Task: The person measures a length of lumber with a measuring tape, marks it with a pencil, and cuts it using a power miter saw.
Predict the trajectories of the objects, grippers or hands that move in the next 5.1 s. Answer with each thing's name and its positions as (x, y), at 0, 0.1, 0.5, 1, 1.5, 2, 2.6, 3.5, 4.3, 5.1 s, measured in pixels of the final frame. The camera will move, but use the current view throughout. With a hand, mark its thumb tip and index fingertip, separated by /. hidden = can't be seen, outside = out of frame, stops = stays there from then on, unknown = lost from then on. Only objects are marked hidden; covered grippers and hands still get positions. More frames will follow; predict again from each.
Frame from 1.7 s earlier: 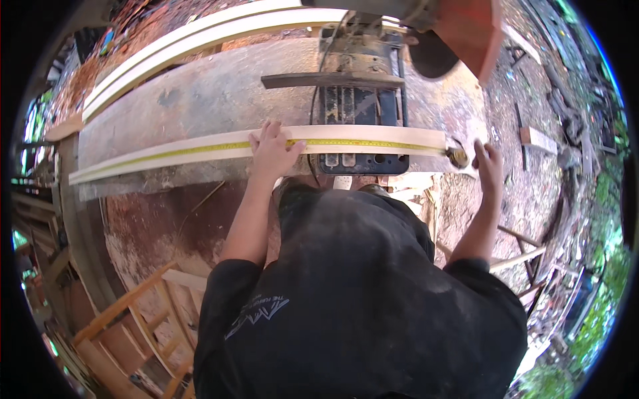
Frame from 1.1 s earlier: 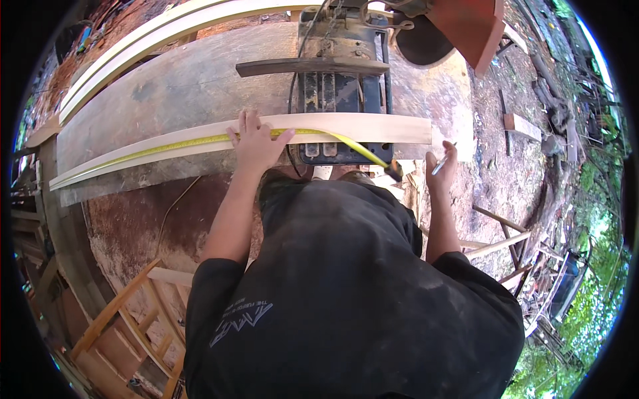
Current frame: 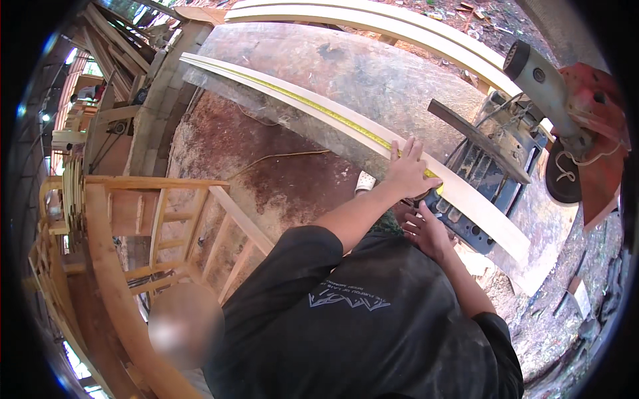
long pale wooden plank: (374, 135) (376, 134) (374, 134) (394, 149) (395, 150) (396, 151) (394, 150) (387, 145) (391, 145) (395, 148)
yellow and black tape measure: (411, 206) (413, 205) (440, 205) (520, 264) (531, 259) stops
marking pencil: hidden hidden hidden hidden hidden hidden hidden (487, 250) (487, 208) (485, 205)
right hand: (424, 200)/(408, 209) (424, 195)/(406, 202) (456, 200)/(437, 216) (520, 259)/(506, 265) (535, 253)/(527, 262) (542, 248)/(533, 254) (539, 251)/(538, 252) (484, 237)/(480, 226) (473, 196)/(473, 194) (471, 196)/(470, 196)

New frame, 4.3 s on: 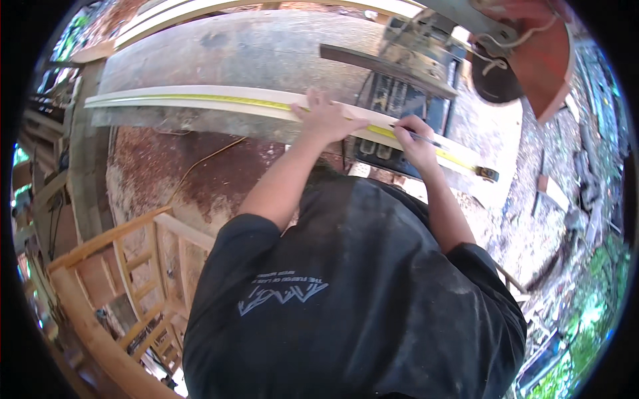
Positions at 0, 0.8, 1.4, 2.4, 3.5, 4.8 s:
long pale wooden plank: (295, 107) (297, 109) (298, 110) (296, 108) (278, 115) (278, 115)
yellow and black tape measure: (487, 174) (487, 174) (487, 174) (487, 174) (478, 169) (328, 139)
marking pencil: (419, 136) (416, 133) (411, 125) (418, 125) hidden (360, 159)
left hand: (365, 125)/(337, 104) (368, 126)/(336, 110) (367, 126)/(334, 110) (366, 125)/(335, 111) (328, 96)/(304, 85) (205, 68)/(213, 64)
right hand: (399, 128)/(398, 126) (396, 129)/(396, 129) (394, 126)/(393, 126) (394, 124)/(394, 125) (472, 170)/(477, 169) (329, 159)/(340, 147)

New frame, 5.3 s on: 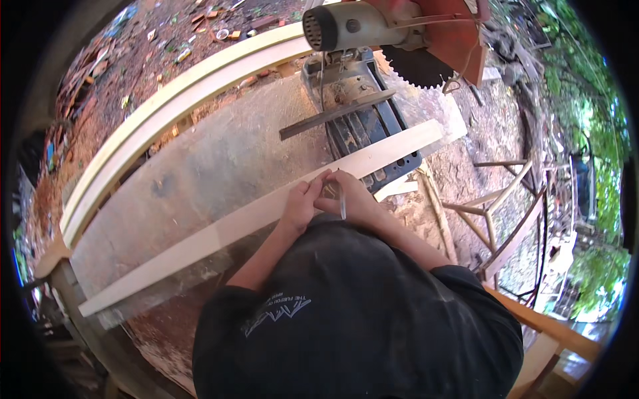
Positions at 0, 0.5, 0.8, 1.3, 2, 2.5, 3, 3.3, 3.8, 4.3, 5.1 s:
long pale wooden plank: (268, 208) (268, 208) (268, 208) (278, 208) (279, 170) (268, 175) (269, 177) (269, 165) (273, 156) (266, 158) (260, 162)
yellow and black tape measure: (329, 190) (233, 143) (226, 144) stops
marking pencil: (342, 204) (382, 182) (430, 148) hidden hidden hidden hidden hidden hidden (462, 45) (466, 65)
red power miter saw: (409, 32) (409, 32) (409, 32) (409, 32) (409, 32) (409, 32) (409, 32) (409, 32) (413, 35) (402, 64) (403, 77)
left hand: (319, 179)/(329, 178) (244, 147)/(237, 144) (237, 144)/(232, 135) (209, 233)/(196, 244) (232, 182)/(215, 200) (236, 179)/(217, 197) (248, 177)/(229, 184) (295, 169)/(280, 154) (298, 165)/(286, 149) (297, 168)/(282, 152) (293, 166)/(282, 152)
right hand: (320, 204)/(331, 180) (391, 160)/(384, 166) (418, 147)/(415, 159) (419, 140)/(422, 148) (431, 114)/(434, 112) (435, 118)/(434, 112) (477, 107)/(469, 108) (556, 53)/(542, 40) outside (441, 71)/(440, 75) (438, 91)/(438, 99)

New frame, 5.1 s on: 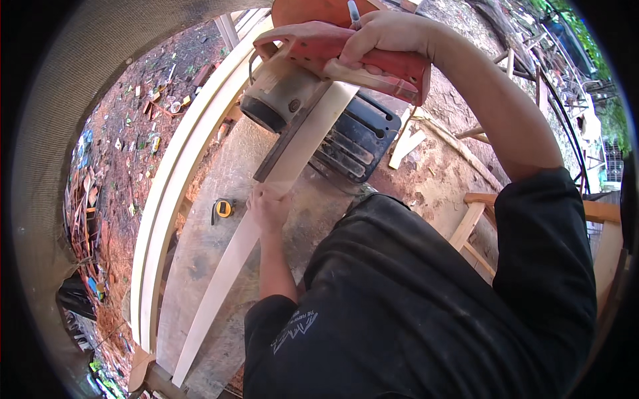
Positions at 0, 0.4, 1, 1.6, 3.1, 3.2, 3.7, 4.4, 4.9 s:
marking pencil: (353, 12) (355, 17) (360, 20) (361, 20) (359, 19) (358, 19) (360, 19) (362, 21) (360, 25)

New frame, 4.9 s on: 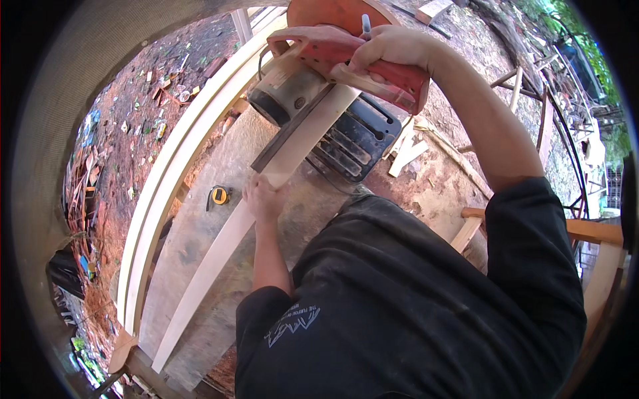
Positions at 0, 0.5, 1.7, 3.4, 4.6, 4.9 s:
long pale wooden plank: (258, 198) (259, 195) (245, 203) (245, 203) (302, 254) (309, 268)
marking pencil: (366, 25) (384, 40) (324, 5) hidden hidden hidden
red power miter saw: (327, 62) (332, 67) (306, 24) (303, 3) stops
left hand: (287, 185)/(268, 179) (288, 182)/(260, 171) (341, 183)/(327, 178) (301, 247)/(301, 247) (334, 234)/(334, 233) (367, 226)/(366, 224)
right hand: (354, 66)/(363, 72) (368, 78)/(368, 79) outside (477, 148)/(478, 148) (435, 138)/(434, 145) (427, 150)/(428, 154)

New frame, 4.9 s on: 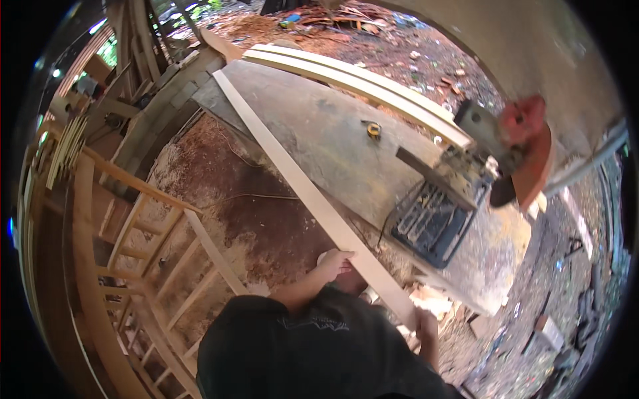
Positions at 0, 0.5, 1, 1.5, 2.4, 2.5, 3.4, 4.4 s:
long pale wooden plank: (315, 201) (273, 160) (137, 139) (105, 249) (37, 283) hidden hidden hidden
marking pencil: hidden hidden hidden hidden outside outside hidden (329, 246)
left hand: (352, 250)/(353, 251) (308, 198)/(317, 198) (188, 205)/(202, 186) (157, 301)/(152, 287) unknown
right hand: (419, 309)/(416, 312) (416, 295)/(415, 297) (323, 256)/(323, 259) (301, 259)/(301, 269) (248, 3)/(221, 5) outside unknown

